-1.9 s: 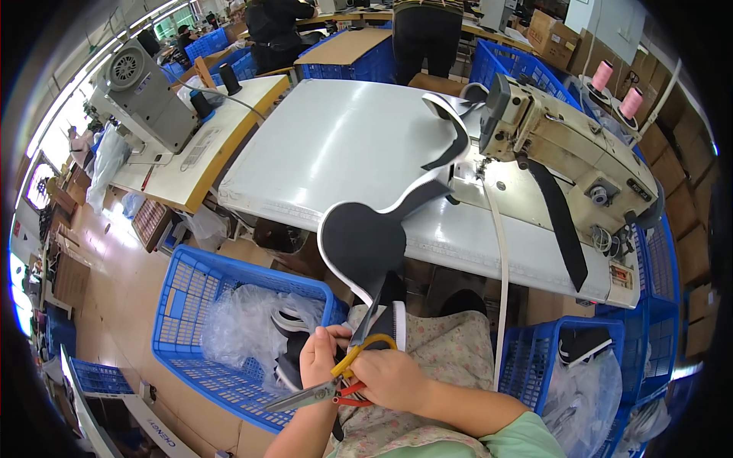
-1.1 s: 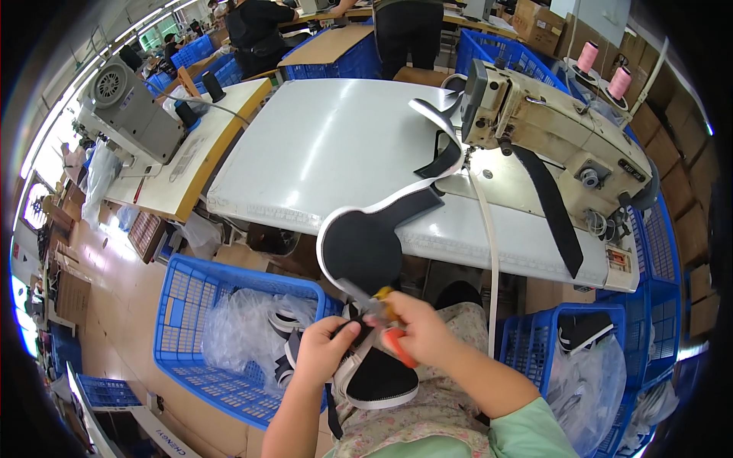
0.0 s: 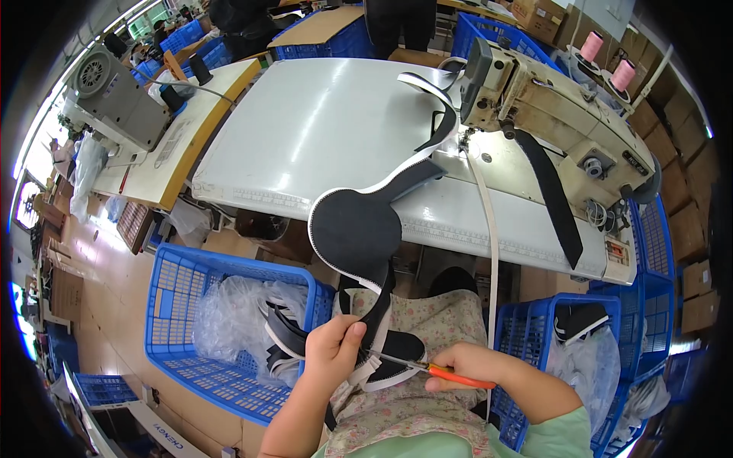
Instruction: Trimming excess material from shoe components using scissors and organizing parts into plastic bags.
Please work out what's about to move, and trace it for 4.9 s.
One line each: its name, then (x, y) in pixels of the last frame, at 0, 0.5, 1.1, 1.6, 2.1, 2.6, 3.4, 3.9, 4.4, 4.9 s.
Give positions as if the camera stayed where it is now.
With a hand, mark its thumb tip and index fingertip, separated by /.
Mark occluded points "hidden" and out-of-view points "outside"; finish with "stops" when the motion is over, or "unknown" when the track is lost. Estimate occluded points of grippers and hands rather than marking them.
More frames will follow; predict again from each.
scissors with orange and yellow handles: (428, 368) (452, 208) (361, 195) (355, 385) (403, 376) (437, 344) (446, 348) (431, 166) (325, 244) (371, 387)
stack of black shoe uppers with white trim: (381, 358) (369, 399) (333, 406) (352, 349) (370, 361) (384, 357) (396, 349) (361, 365) (364, 398) (362, 342)
chain of black shoe uppers joined by white binding: (357, 229) (380, 228) (394, 146) (372, 206) (383, 211) (370, 205) (375, 208) (399, 167) (404, 152) (440, 210)
left hand: (363, 324)/(360, 324) (281, 331)/(303, 349) (253, 354)/(274, 378) (309, 304)/(334, 329) (354, 303)/(364, 324) (349, 301)/(360, 311) (361, 303)/(362, 321) (255, 304)/(285, 311) (311, 340)/(332, 363) (339, 286)/(355, 314)
right hand: (424, 391)/(441, 383) (426, 218)/(422, 215) (363, 213)/(379, 203) (375, 373)/(378, 364) (396, 377)/(399, 362) (436, 364)/(434, 339) (449, 366)/(461, 360) (406, 179)/(411, 184) (343, 255)/(352, 244) (384, 372)/(382, 363)

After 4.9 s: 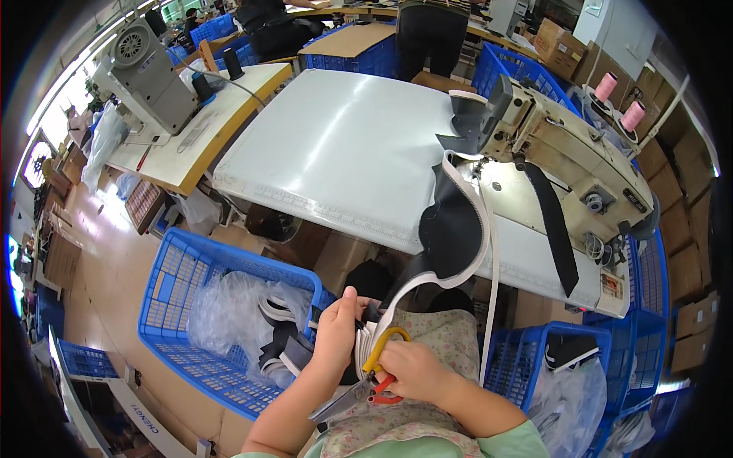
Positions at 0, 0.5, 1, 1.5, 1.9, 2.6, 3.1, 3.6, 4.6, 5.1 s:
scissors with orange and yellow handles: (368, 388) (408, 378) (468, 366) (467, 368) (492, 234) (362, 271) (387, 364) (381, 395) (455, 374) (456, 378)
stack of black shoe uppers with white trim: (364, 343) (378, 362) (398, 367) (402, 370) (379, 382) (370, 374) (372, 349) (378, 361) (378, 328) (376, 325)
chain of black shoe uppers joined by white binding: (451, 229) (453, 232) (455, 235) (456, 238) (430, 222) (394, 171) (439, 231) (449, 243) (450, 255) (450, 252)
left hand: (349, 288)/(361, 317) (395, 303)/(402, 312) (407, 317)/(394, 325) (407, 322)/(394, 328) (359, 333)/(354, 347) (332, 325)/(345, 347) (357, 309)/(366, 314) (374, 322)/(381, 321) (391, 331)/(390, 332) (388, 330)/(387, 334)
right hand: (382, 375)/(382, 366) (397, 382)/(409, 370) (467, 395)/(488, 375) (464, 392)/(491, 379) (476, 259)/(494, 261) (373, 282)/(381, 273) (385, 360)/(393, 351) (387, 385)/(396, 373) (450, 395)/(474, 385) (451, 396)/(477, 391)

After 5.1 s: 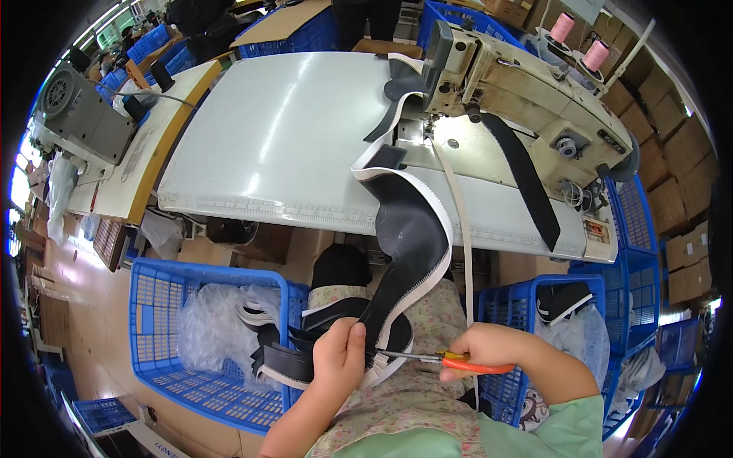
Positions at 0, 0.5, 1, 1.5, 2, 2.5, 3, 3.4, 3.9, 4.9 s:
scissors with orange and yellow handles: (444, 361) (447, 162) (370, 134) (376, 91) (377, 319) (381, 360) (408, 349) (456, 351) (454, 355) (346, 133)
stack of black shoe uppers with white trim: (346, 321) (342, 337) (323, 337) (337, 356) (331, 370) (346, 366) (359, 374) (366, 368) (372, 369) (350, 372)
chain of black shoe uppers joined by white binding: (411, 227) (350, 218) (376, 194) (374, 162) (367, 199) (389, 215) (386, 217) (399, 213) (405, 218) (357, 202)
left hand: (359, 325)/(360, 327) (349, 350)/(348, 348) (367, 358)/(358, 356) (340, 361)/(337, 368) (285, 339)/(314, 355) (315, 338)/(330, 346) (343, 322)/(357, 332) (357, 324)/(356, 335) (365, 327)/(360, 339) (323, 361)/(332, 371)
right hand: (442, 382)/(470, 369) (437, 193)/(463, 194) (376, 152)/(390, 144) (362, 126)/(372, 120) (338, 333)/(352, 323) (369, 373)/(368, 355) (392, 374)/(399, 353) (458, 390)/(471, 348) (453, 390)/(479, 354) (346, 155)/(359, 151)

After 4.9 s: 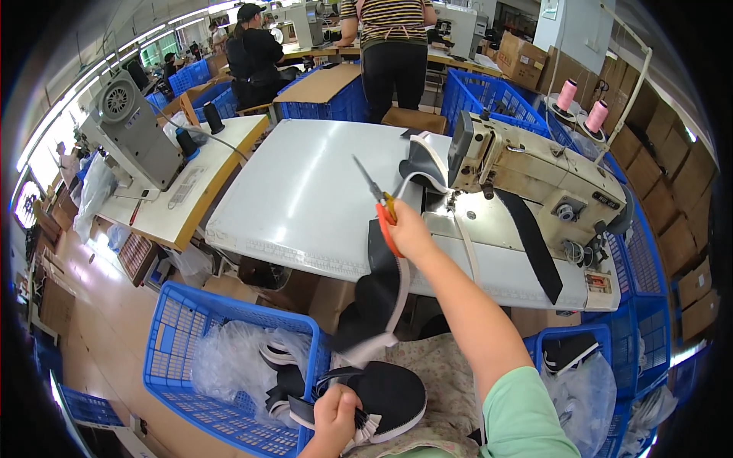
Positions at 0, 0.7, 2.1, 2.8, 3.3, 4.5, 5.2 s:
scissors with orange and yellow handles: (381, 203) (380, 410) (457, 394) (431, 224) (389, 221) (464, 388) (453, 387)
stack of black shoe uppers with white trim: (372, 401) (363, 391) (387, 395) (382, 401) (364, 397) (373, 393) (383, 394)
chain of black shoe uppers joined by white binding: (387, 261) (415, 270) (423, 273) (409, 270) (377, 260) (406, 259) (418, 261)
left hand: (349, 390)/(356, 401) (345, 359)/(348, 374) (387, 365)/(378, 370) (368, 385)/(362, 391) (373, 399)/(368, 407) (362, 358)/(366, 363) (380, 361)/(375, 363)
right hand: (380, 221)/(391, 218) (378, 405)/(377, 396) (452, 416)/(480, 401) (427, 243)/(446, 239) (384, 237)/(390, 230) (457, 417)/(464, 382) (453, 411)/(481, 388)

